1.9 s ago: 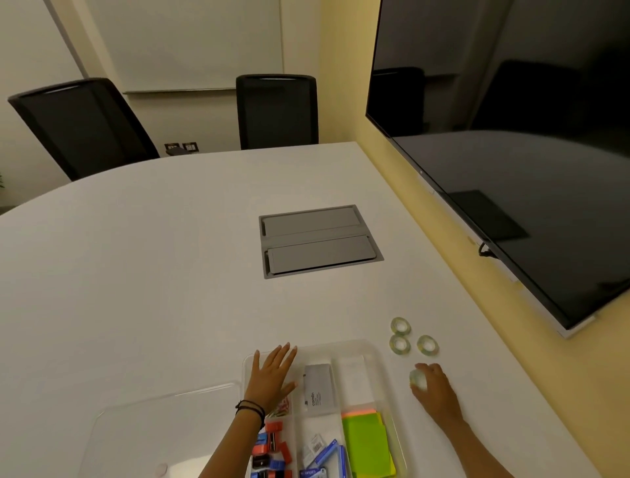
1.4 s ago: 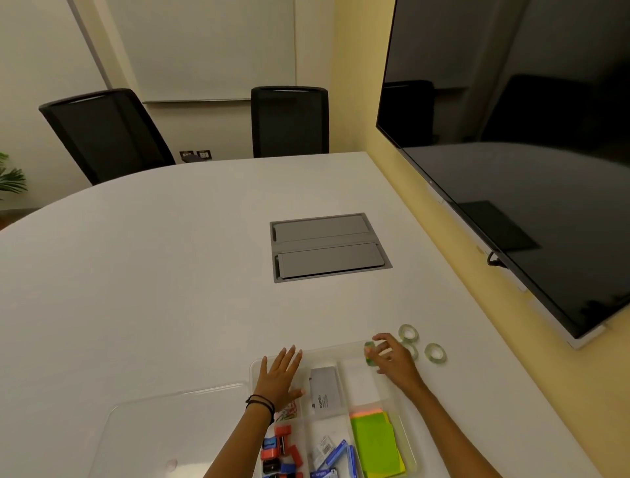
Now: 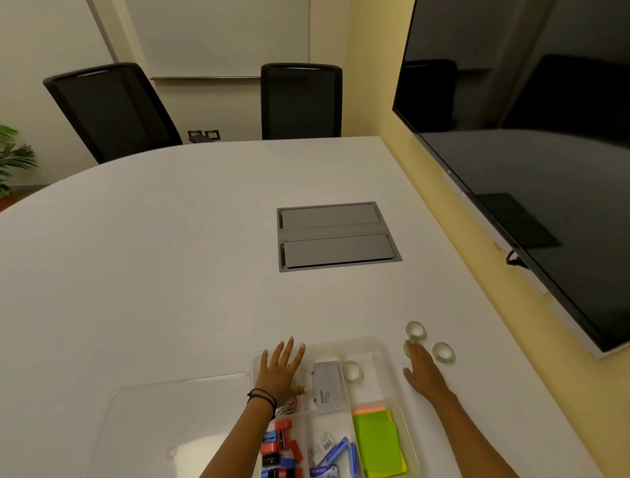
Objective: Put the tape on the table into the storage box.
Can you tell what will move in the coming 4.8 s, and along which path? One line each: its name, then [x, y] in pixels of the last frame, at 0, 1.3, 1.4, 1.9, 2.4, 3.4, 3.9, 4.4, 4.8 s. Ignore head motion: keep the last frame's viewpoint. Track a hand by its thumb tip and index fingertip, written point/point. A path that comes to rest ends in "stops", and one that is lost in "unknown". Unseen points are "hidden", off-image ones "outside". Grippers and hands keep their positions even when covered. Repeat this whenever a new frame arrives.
roll of clear tape: [411, 348] [413, 378] [402, 362] [390, 345] [403, 375] [365, 364] stops
roll of clear tape: [416, 331] [416, 331] [416, 331] [416, 331] [416, 331] [416, 331] [416, 331] [414, 336] [404, 373]
left hand: [314, 406]/[295, 331] [309, 383]/[296, 331] [310, 384]/[295, 332] [315, 398]/[296, 330] [310, 382]/[296, 332] [310, 381]/[295, 331] [314, 387]/[295, 332] [311, 381]/[296, 333] [315, 388]/[295, 333]
right hand: [406, 368]/[409, 343] [408, 384]/[414, 373] [410, 369]/[413, 358] [398, 373]/[390, 345] [407, 394]/[409, 381] [372, 371]/[355, 360] [389, 338]/[381, 337] [409, 363]/[407, 346] [406, 364]/[403, 356]

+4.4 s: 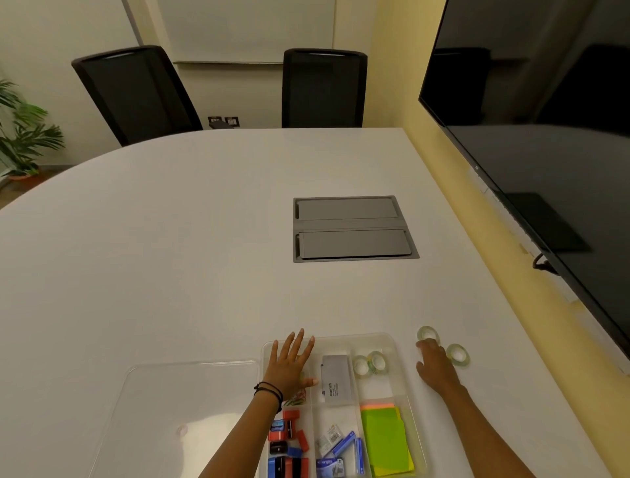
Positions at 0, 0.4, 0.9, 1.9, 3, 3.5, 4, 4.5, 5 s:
roll of clear tape: [428, 336] [416, 373] [415, 382] [366, 384] stops
roll of clear tape: [458, 354] [458, 354] [458, 354] [458, 354] [457, 354] [446, 372] [441, 388] [397, 360] [383, 381]
left hand: [321, 373]/[307, 325] [324, 381]/[307, 324] [315, 373]/[304, 323] [317, 374]/[306, 323] [318, 364]/[307, 324] [318, 363]/[306, 324] [316, 355]/[304, 323] stops
right hand: [421, 363]/[420, 345] [418, 363]/[415, 355] [416, 391]/[409, 367] [359, 384]/[366, 375] [432, 372]/[449, 348] [445, 394]/[448, 377] [443, 404]/[439, 384] [396, 367]/[393, 352] [383, 385]/[380, 374]

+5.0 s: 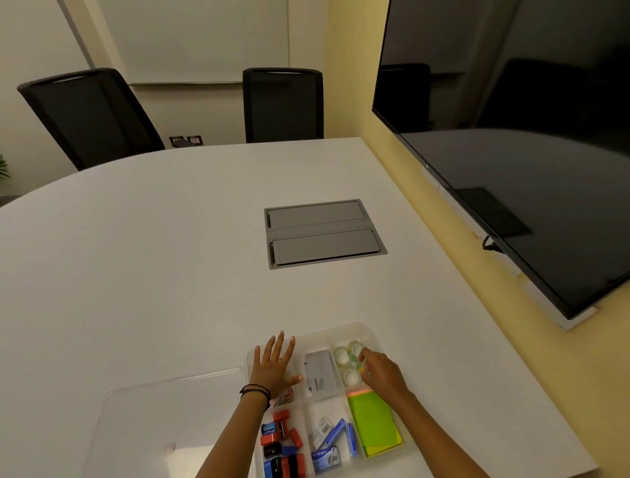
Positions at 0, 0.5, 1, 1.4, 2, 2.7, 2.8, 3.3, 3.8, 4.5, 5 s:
roll of clear tape: [364, 368] [362, 369] [357, 358] [353, 351] [342, 354] stops
left hand: [298, 349]/[283, 323] [298, 350]/[283, 324] [302, 361]/[281, 324] [305, 371]/[284, 326] [301, 359]/[284, 327] [310, 384]/[281, 330] [309, 382]/[284, 332] [309, 384]/[280, 329] [304, 373]/[292, 333] [309, 377]/[281, 331] [304, 373]/[286, 334]
right hand: [365, 372]/[362, 362] [367, 369]/[361, 369] [361, 357]/[355, 352] [356, 355]/[350, 346] [349, 354]/[343, 353] [339, 361]/[336, 340] [336, 359]/[332, 341] [340, 356]/[337, 341] [344, 356]/[338, 342] [347, 356]/[338, 345] [362, 349]/[357, 334]

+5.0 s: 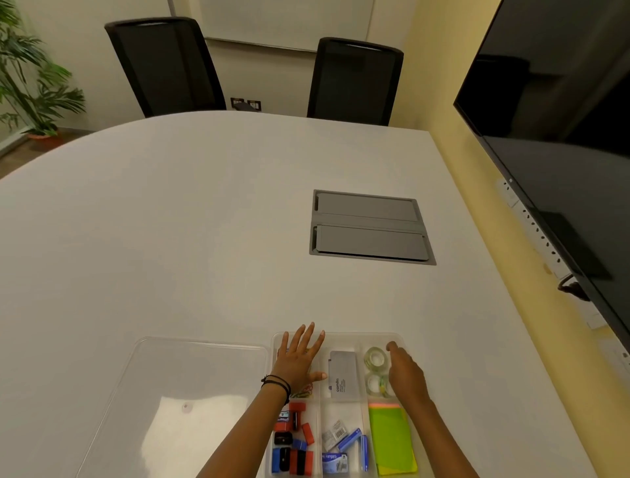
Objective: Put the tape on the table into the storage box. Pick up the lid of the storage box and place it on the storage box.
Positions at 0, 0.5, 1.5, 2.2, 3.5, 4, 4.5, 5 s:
clear plastic lid with red dot: [187, 406] [187, 406] [187, 406] [187, 406] [187, 408] [185, 410] [113, 352] [167, 319]
left hand: [328, 371]/[316, 326] [328, 365]/[313, 321] [329, 370]/[322, 325] [298, 341]/[279, 307] [111, 406]/[113, 397] [97, 402]/[107, 400] [56, 336]/[65, 327] [218, 370]/[222, 339]
right hand: [394, 363]/[390, 345] [376, 359]/[376, 364] [388, 380]/[383, 381] [361, 350]/[364, 345] [229, 397]/[226, 383] [222, 400]/[220, 377] [131, 329]/[145, 305] [231, 309]/[240, 281]

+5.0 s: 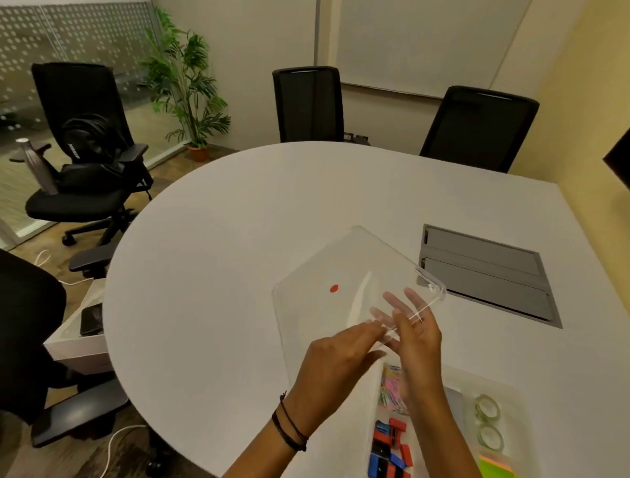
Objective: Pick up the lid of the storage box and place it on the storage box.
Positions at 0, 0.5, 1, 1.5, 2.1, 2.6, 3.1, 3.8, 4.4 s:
clear plastic lid with red dot: [340, 301] [439, 378] [477, 429] [450, 428] [445, 431] [447, 430] [443, 424] stops
left hand: [386, 352]/[389, 328] [381, 322]/[358, 280] [404, 381]/[401, 367] [380, 383]/[371, 369] [376, 386]/[370, 375] [378, 385]/[376, 382] [376, 375]/[373, 379] [449, 430]/[447, 397] [450, 433]/[448, 397]
right hand: [397, 305]/[403, 285] [558, 368]/[553, 362] [559, 415]/[556, 412] [524, 416]/[522, 408] [524, 425]/[529, 416] [521, 421]/[531, 441] [520, 416]/[530, 438] [522, 416]/[532, 438] [460, 423]/[460, 391]

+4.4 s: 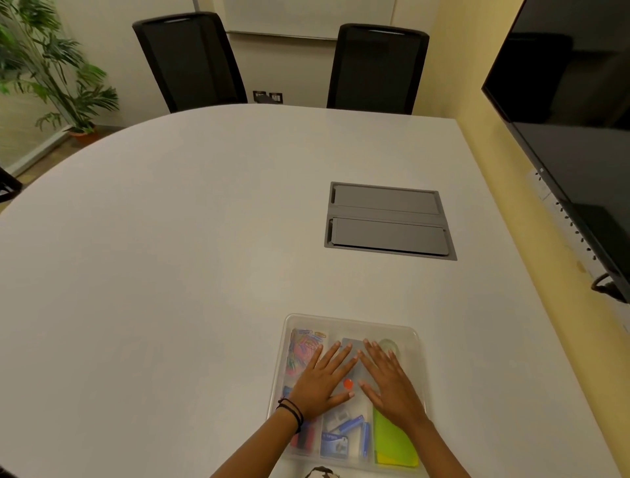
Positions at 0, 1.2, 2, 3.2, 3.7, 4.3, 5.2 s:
clear plastic lid with red dot: [348, 383] [348, 383] [348, 383] [345, 359] [343, 360] [341, 361] [343, 366]
clear storage box with stationery: [349, 392] [349, 392] [349, 392] [348, 367] [345, 368] stops
left hand: [352, 390]/[351, 356] [339, 349]/[337, 323] [330, 334]/[322, 312] [289, 296]/[292, 299] [293, 308]/[287, 297] [275, 367]/[269, 349] [277, 367]/[270, 348]
right hand: [359, 379]/[360, 348] [367, 345]/[366, 321] [386, 335]/[389, 326] [412, 345]/[415, 348] [413, 372]/[415, 381] [413, 366]/[417, 377] [335, 429]/[341, 379]

